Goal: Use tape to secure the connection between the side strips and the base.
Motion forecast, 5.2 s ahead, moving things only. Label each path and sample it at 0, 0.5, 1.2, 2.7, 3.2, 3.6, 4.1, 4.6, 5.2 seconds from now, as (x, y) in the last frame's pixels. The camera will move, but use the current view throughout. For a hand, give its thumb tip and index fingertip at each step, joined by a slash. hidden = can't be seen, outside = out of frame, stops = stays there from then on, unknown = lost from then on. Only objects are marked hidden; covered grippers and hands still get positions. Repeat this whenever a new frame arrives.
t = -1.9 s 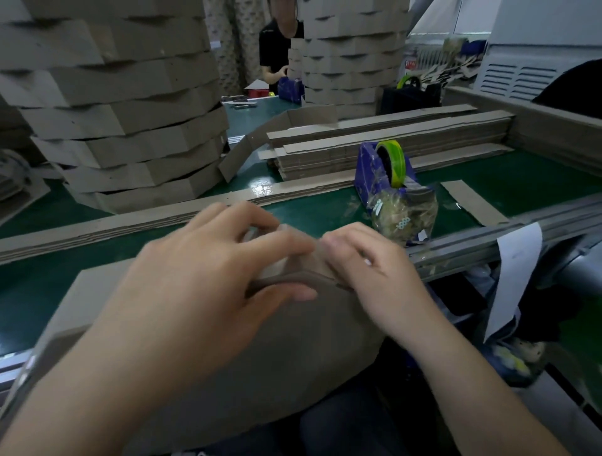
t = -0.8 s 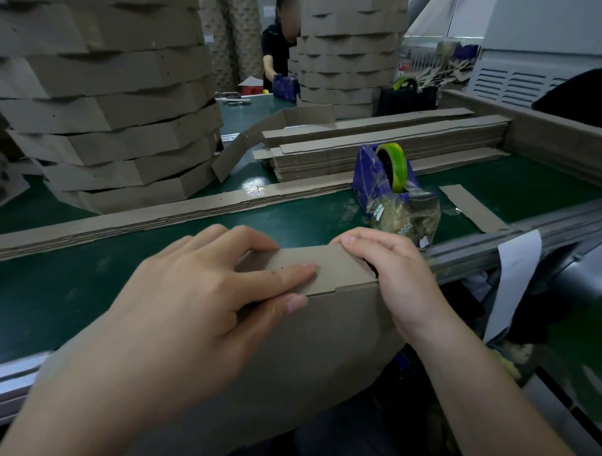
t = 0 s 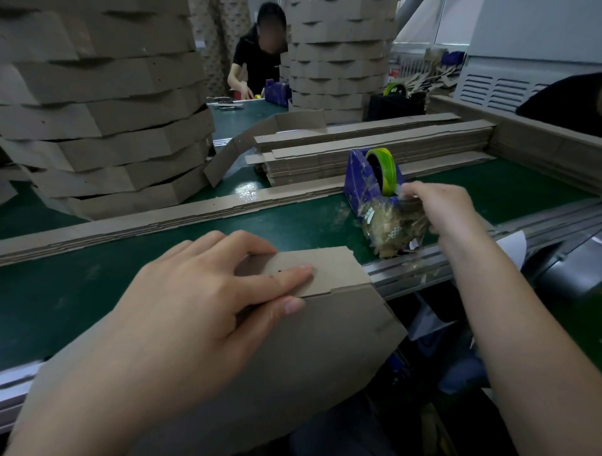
assembled octagonal cardboard box: (259, 362) (269, 362) (252, 366) (232, 376) (246, 369) (243, 369) (251, 362) (252, 357) (244, 360)
piece of clear tape: hidden (406, 198) (297, 291) hidden hidden (282, 262) hidden hidden hidden
piece of clear tape: hidden hidden hidden hidden hidden hidden hidden (412, 192) (390, 218)
left hand: (295, 295)/(308, 277) (299, 289)/(313, 270) (290, 286)/(291, 274) (299, 287)/(278, 284) (301, 298)/(302, 268) (309, 282)/(303, 249) (309, 286)/(300, 265) (309, 279)/(299, 266) (297, 276)/(301, 246)
right hand: (401, 183)/(398, 195) (419, 196)/(418, 200) (313, 301)/(296, 301) (318, 307)/(300, 350) (424, 195)/(410, 206) (406, 179)/(399, 196) (406, 186)/(402, 190) (419, 193)/(428, 201) (391, 221)/(396, 228)

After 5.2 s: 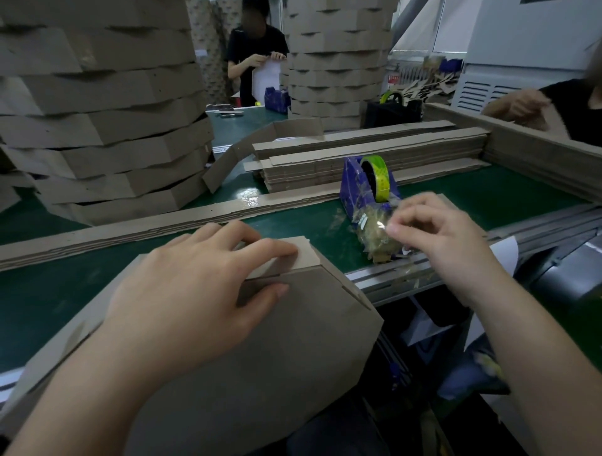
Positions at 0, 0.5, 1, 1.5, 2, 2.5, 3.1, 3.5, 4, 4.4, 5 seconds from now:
assembled octagonal cardboard box: (235, 362) (240, 365) (246, 364) (249, 368) (239, 364) (240, 369) (248, 367) (253, 367) (255, 363) stops
piece of clear tape: (381, 224) (315, 251) (317, 261) (317, 262) (311, 263) (310, 271) hidden hidden hidden hidden hidden
left hand: (286, 280)/(293, 251) (283, 291)/(287, 260) (284, 297)/(274, 263) (285, 297)/(297, 274) (271, 296)/(286, 269) (273, 298)/(288, 268) (279, 301)/(295, 272) (285, 303)/(301, 275) (286, 301)/(302, 275) (282, 300)/(298, 275) (287, 293)/(293, 269)
right hand: (381, 227)/(386, 233) (319, 259)/(326, 262) (318, 262)/(325, 264) (306, 264)/(327, 273) (311, 261)/(329, 274) (319, 282)/(335, 294) (308, 259)/(286, 251) (314, 267)/(296, 260) (401, 184)/(400, 205) (397, 187)/(395, 190) (425, 241)/(437, 255)

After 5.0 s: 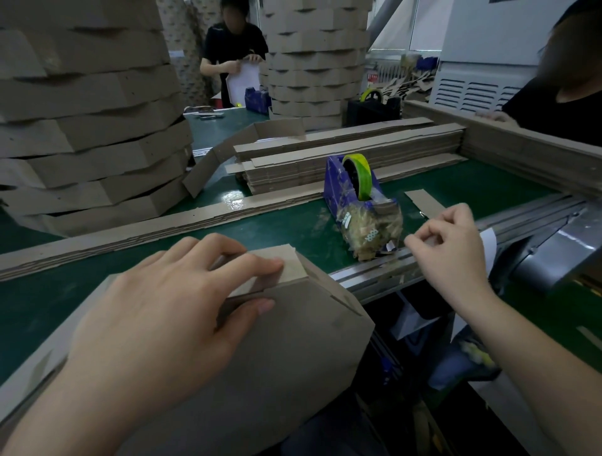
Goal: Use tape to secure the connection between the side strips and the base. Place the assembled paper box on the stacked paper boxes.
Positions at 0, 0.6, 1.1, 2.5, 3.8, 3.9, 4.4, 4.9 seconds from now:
assembled octagonal cardboard box: (235, 371) (239, 376) (241, 378) (233, 378) outside outside outside outside
piece of clear tape: (401, 246) (298, 255) (299, 257) hidden hidden hidden hidden hidden
left hand: (269, 298)/(276, 273) (271, 312)/(254, 288) (263, 312)/(243, 275) (249, 316)/(232, 289) unknown
right hand: (407, 237)/(418, 251) (297, 252)/(303, 263) (300, 257)/(310, 264) (245, 257)/(222, 262) unknown

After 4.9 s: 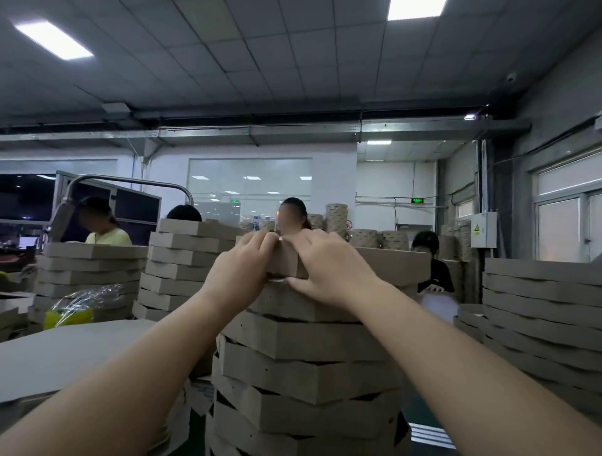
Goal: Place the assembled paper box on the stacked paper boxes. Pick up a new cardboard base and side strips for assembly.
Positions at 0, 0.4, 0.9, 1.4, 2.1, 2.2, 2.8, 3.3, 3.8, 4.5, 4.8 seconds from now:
assembled octagonal cardboard box: (334, 263) (336, 264) (331, 266) (328, 265) (322, 263) (316, 266) stops
flat octagonal cardboard base: (66, 353) (66, 353) (66, 353) (66, 353) (66, 353) (66, 353) (67, 356) (66, 365) (100, 409) outside hidden
left hand: (262, 269)/(270, 241) (246, 273)/(267, 239) (231, 278)/(255, 241) (266, 309)/(275, 228) (243, 312)/(257, 225) (234, 315)/(247, 230) (107, 391)/(101, 352) (97, 386)/(113, 363) outside outside outside
right hand: (281, 277)/(283, 234) (271, 272)/(274, 231) (258, 283)/(263, 228) (281, 300)/(284, 231) (257, 304)/(268, 227) (255, 307)/(263, 229) (245, 290)/(256, 230) (246, 296)/(258, 236) (263, 318)/(268, 307) unknown

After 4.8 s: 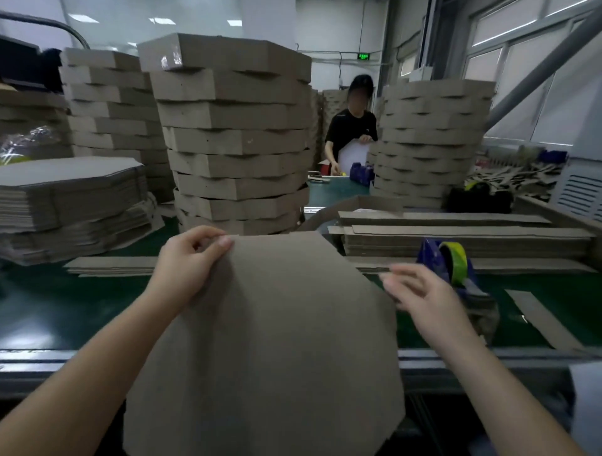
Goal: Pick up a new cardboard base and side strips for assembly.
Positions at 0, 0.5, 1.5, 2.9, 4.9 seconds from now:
flat octagonal cardboard base: (268, 357) (288, 367) (326, 443) stops
long creased cardboard side strip: (367, 262) (367, 262) (272, 245) (290, 139) hidden
left hand: (231, 236)/(232, 237) (266, 275)/(269, 290) (228, 256)/(237, 240) (199, 174)/(197, 159) unknown
right hand: (383, 279)/(382, 268) (315, 294)/(311, 293) (328, 264)/(321, 274) (343, 165)/(334, 165) (312, 222)/(283, 257)

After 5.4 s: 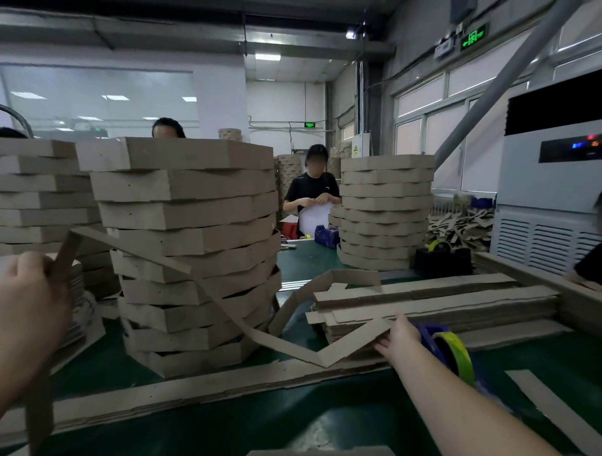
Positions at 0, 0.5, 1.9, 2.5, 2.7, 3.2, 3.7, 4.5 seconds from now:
long creased cardboard side strip: hidden (216, 338) (477, 369) (436, 343) (438, 332) (505, 395) (495, 410) (455, 393)

